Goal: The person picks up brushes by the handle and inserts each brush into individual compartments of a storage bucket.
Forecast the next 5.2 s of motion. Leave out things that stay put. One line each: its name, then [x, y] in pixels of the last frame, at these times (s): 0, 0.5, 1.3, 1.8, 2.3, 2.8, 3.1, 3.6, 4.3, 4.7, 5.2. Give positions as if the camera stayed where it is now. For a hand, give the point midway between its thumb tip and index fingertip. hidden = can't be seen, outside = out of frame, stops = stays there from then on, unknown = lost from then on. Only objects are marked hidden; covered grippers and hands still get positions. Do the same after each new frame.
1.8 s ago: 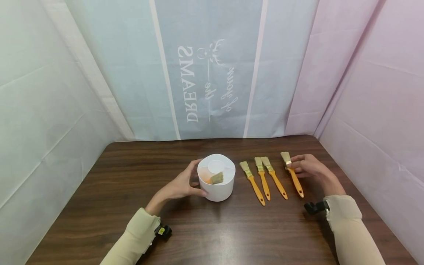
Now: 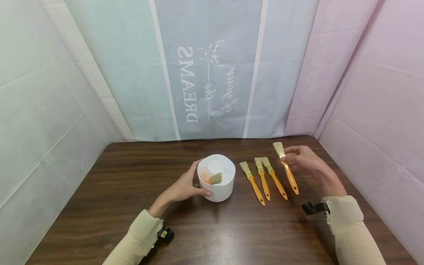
orange-handled paintbrush: [286, 167] [284, 165] [278, 162] [274, 161] [272, 161] [268, 161] [265, 162] [263, 161] [259, 161] [257, 159] [253, 158]
right hand: [286, 156] [285, 153] [278, 149] [274, 147] [270, 146] [267, 147] [265, 147] [264, 146] [261, 143] stops

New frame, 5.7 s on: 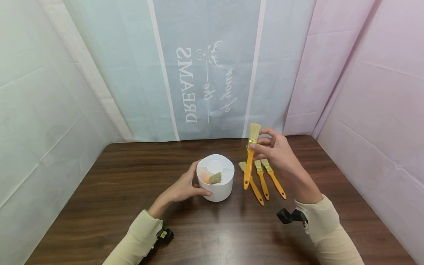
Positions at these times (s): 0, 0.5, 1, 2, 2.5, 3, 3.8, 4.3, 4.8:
orange-handled paintbrush: [250, 156] [249, 152] [249, 150] [246, 147] [244, 148] [243, 149] [242, 150] stops

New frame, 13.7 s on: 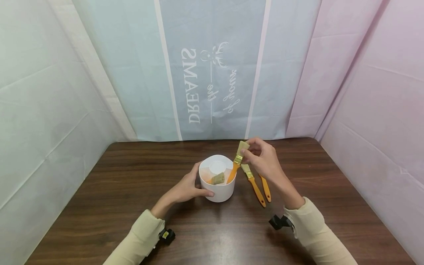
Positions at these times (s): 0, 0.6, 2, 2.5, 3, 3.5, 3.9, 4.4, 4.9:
orange-handled paintbrush: [236, 166] [236, 167] [234, 168] [234, 169] [233, 171] stops
right hand: [246, 148] [246, 149] [244, 151] [243, 153] [242, 155] [241, 157] stops

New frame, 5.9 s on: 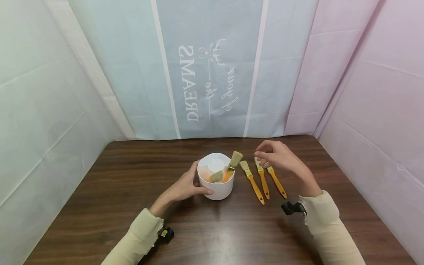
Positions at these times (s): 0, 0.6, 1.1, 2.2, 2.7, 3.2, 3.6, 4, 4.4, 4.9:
orange-handled paintbrush: [274, 177] [274, 177] [274, 176] [273, 176] [274, 176] [274, 176] [274, 174] [274, 171] [272, 169] [269, 167]
left hand: [211, 175] [210, 175] [206, 177] [202, 176] [204, 177] [205, 177] [206, 178] [208, 177] stops
right hand: [260, 154] [271, 159] [273, 162] [274, 166] [274, 166] [274, 166] [276, 164] [277, 160] [276, 156] [274, 151]

